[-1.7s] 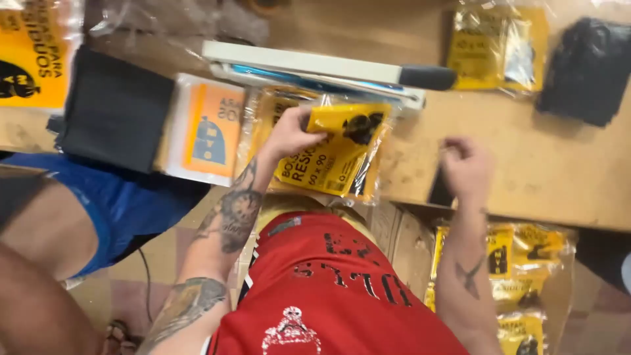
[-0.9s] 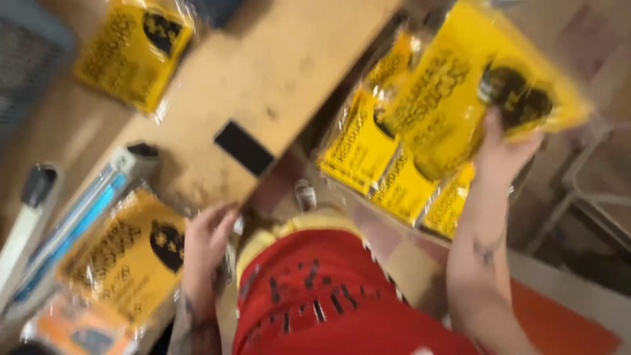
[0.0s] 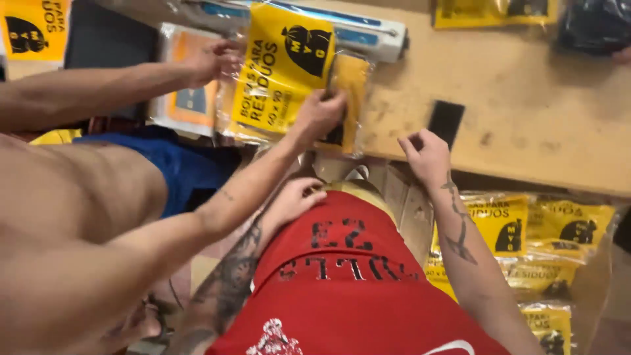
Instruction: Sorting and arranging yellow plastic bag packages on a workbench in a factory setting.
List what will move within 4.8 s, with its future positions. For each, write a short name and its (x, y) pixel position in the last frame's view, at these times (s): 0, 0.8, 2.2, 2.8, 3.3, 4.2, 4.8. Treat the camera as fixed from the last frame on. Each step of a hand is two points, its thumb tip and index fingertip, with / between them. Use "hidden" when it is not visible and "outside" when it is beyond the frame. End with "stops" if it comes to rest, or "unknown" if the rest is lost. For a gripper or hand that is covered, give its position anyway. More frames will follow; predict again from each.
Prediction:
yellow 60x90 bag package: (284, 69) (287, 91) (307, 97) (308, 93) (318, 95) (320, 138) (577, 282)
white heat sealer arm with black handle: (286, 1) (286, 1) (289, 26) (315, 25) (315, 22) outside outside
left hand: (323, 197)/(321, 187) (257, 48)/(253, 43) (282, 57)/(274, 62) (272, 50)/(266, 47) (285, 57)/(277, 48) (279, 109)/(281, 102) (351, 189)/(347, 179)
right hand: (399, 143)/(406, 145) (343, 62)/(338, 62) (377, 39)/(380, 40) (395, 25)/(420, 41) (396, 34)/(417, 55) (363, 173)/(363, 153) outside

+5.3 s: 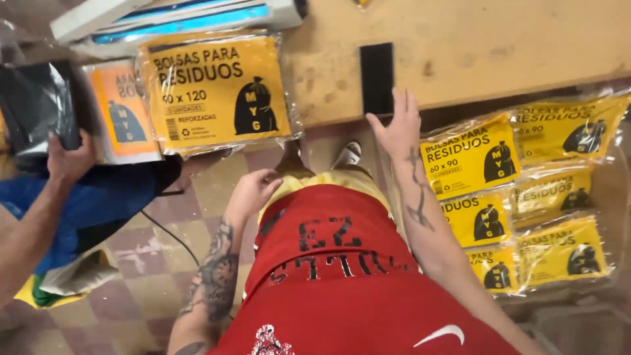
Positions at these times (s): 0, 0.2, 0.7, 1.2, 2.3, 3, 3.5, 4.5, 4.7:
yellow 60x90 bag package: outside outside outside outside (205, 110) (185, 76) (190, 75) (207, 81) (211, 80)
white heat sealer arm with black handle: (108, 12) (108, 12) (108, 12) (108, 12) (108, 12) (108, 12) (192, 11) stops
left hand: (280, 184)/(278, 177) (262, 179)/(261, 171) (196, 186)/(198, 186) (217, 213)/(219, 217) (144, 88)/(162, 93) (152, 59)/(151, 53) (160, 70)/(163, 66) (166, 66)/(165, 65) (168, 65)/(167, 66)
right hand: (371, 118)/(395, 93) (362, 111)/(385, 83) outside outside (252, 65)/(259, 69) outside outside/(267, 6) (247, 0)/(269, 4) (246, 2)/(266, 1)

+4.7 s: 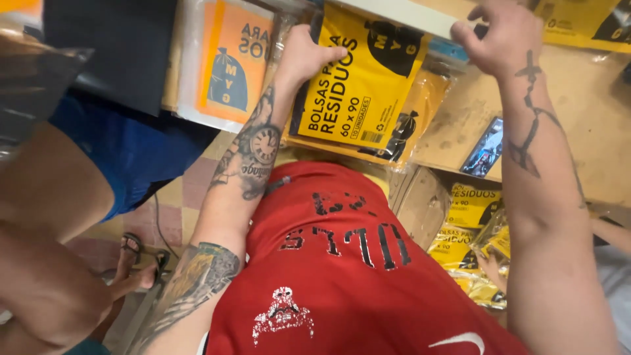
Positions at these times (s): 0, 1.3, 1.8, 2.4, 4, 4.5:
yellow 60x90 bag package: (361, 79) (481, 289) (491, 216) (491, 216) hidden hidden
yellow 60x90 bag package: hidden (421, 180) (421, 180) (421, 180) (367, 84) (357, 97)
white heat sealer arm with black handle: (404, 12) hidden hidden hidden hidden (363, 5)
left hand: (346, 54)/(336, 50) (470, 237)/(479, 228) (417, 228)/(415, 214) (351, 152)/(348, 141) (339, 68)/(327, 62) (355, 74)/(344, 65)
right hand: (455, 26)/(469, 33) (486, 309)/(505, 307) (466, 208)/(484, 201) (446, 150)/(452, 140) unknown

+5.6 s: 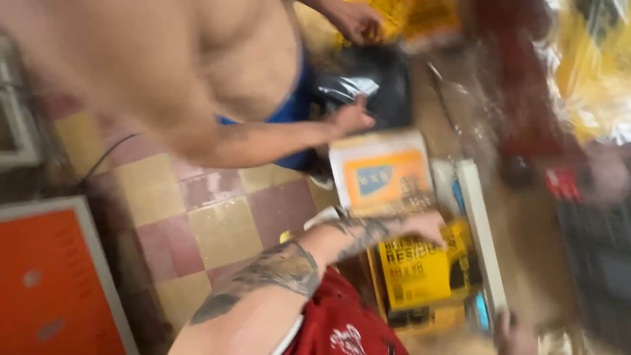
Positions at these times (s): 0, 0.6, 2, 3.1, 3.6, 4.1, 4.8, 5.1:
yellow 60x90 bag package: (426, 264) (438, 310) hidden hidden hidden hidden hidden hidden
yellow 60x90 bag package: hidden hidden hidden hidden hidden (558, 354) (405, 286) (420, 277)
white heat sealer arm with black handle: (483, 247) (525, 250) stops
left hand: (446, 249)/(440, 240) (422, 291)/(437, 290) (364, 302)/(370, 292) (350, 96)/(366, 88) (354, 94)/(358, 86) (349, 133)/(373, 139) (424, 243)/(421, 248) (452, 227)/(444, 237)
right hand: (505, 309)/(509, 313) (417, 350)/(436, 348) (373, 345)/(377, 341) unknown

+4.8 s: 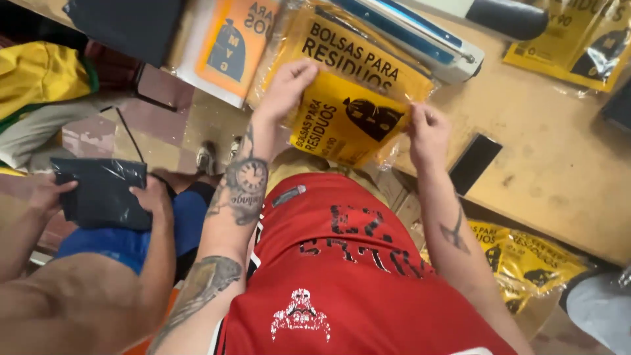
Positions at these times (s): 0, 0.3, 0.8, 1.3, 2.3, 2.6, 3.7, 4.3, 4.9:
yellow 60x90 bag package: (347, 118) (343, 99) (357, 80) (352, 66) (349, 70) (349, 66) (402, 136) (476, 317) hidden
white heat sealer arm with black handle: (444, 5) (444, 5) (444, 5) (444, 5) (375, 13) (374, 13) hidden hidden outside
left hand: (318, 67)/(325, 73) (316, 22)/(321, 40) (337, 36)/(325, 18) (329, 41)/(324, 29) (345, 47)/(339, 36) (344, 47)/(341, 41) (374, 145)/(385, 116) (491, 242)/(505, 244) (388, 211)/(393, 197)
right hand: (416, 108)/(413, 110) (416, 84)/(412, 83) (438, 55)/(441, 44) (565, 32)/(565, 21) (446, 33)/(445, 49) (445, 31)/(443, 42) (404, 172)/(428, 154) (477, 333)/(476, 334) (467, 212)/(468, 208)

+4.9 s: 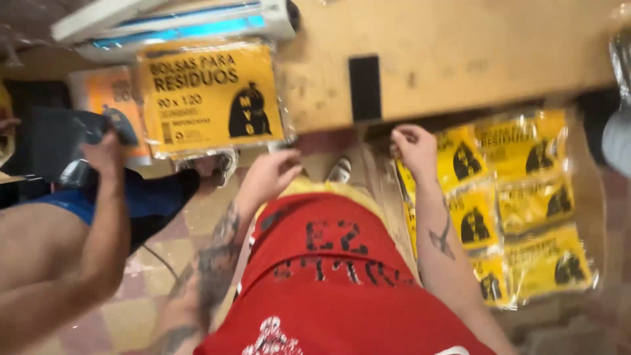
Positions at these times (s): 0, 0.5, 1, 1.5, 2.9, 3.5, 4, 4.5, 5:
yellow 60x90 bag package: hidden outside outside (245, 116) (203, 64) (207, 73) (209, 69) (297, 137) (544, 167)
white heat sealer arm with black handle: (113, 12) (113, 12) (113, 12) hidden outside (162, 3) outside outside outside
left hand: (300, 166)/(300, 153) (217, 183)/(220, 178) (235, 125)/(237, 117) (198, 87)/(196, 79) (168, 52)/(172, 49) (171, 50)/(173, 54) (181, 55)/(179, 48) (252, 133)/(256, 121) (342, 157)/(348, 146)
right hand: (394, 128)/(397, 125) outside outside (299, 98)/(301, 105) outside/(271, 5) outside/(269, 6) outside (333, 162)/(338, 149) (551, 189)/(585, 205)

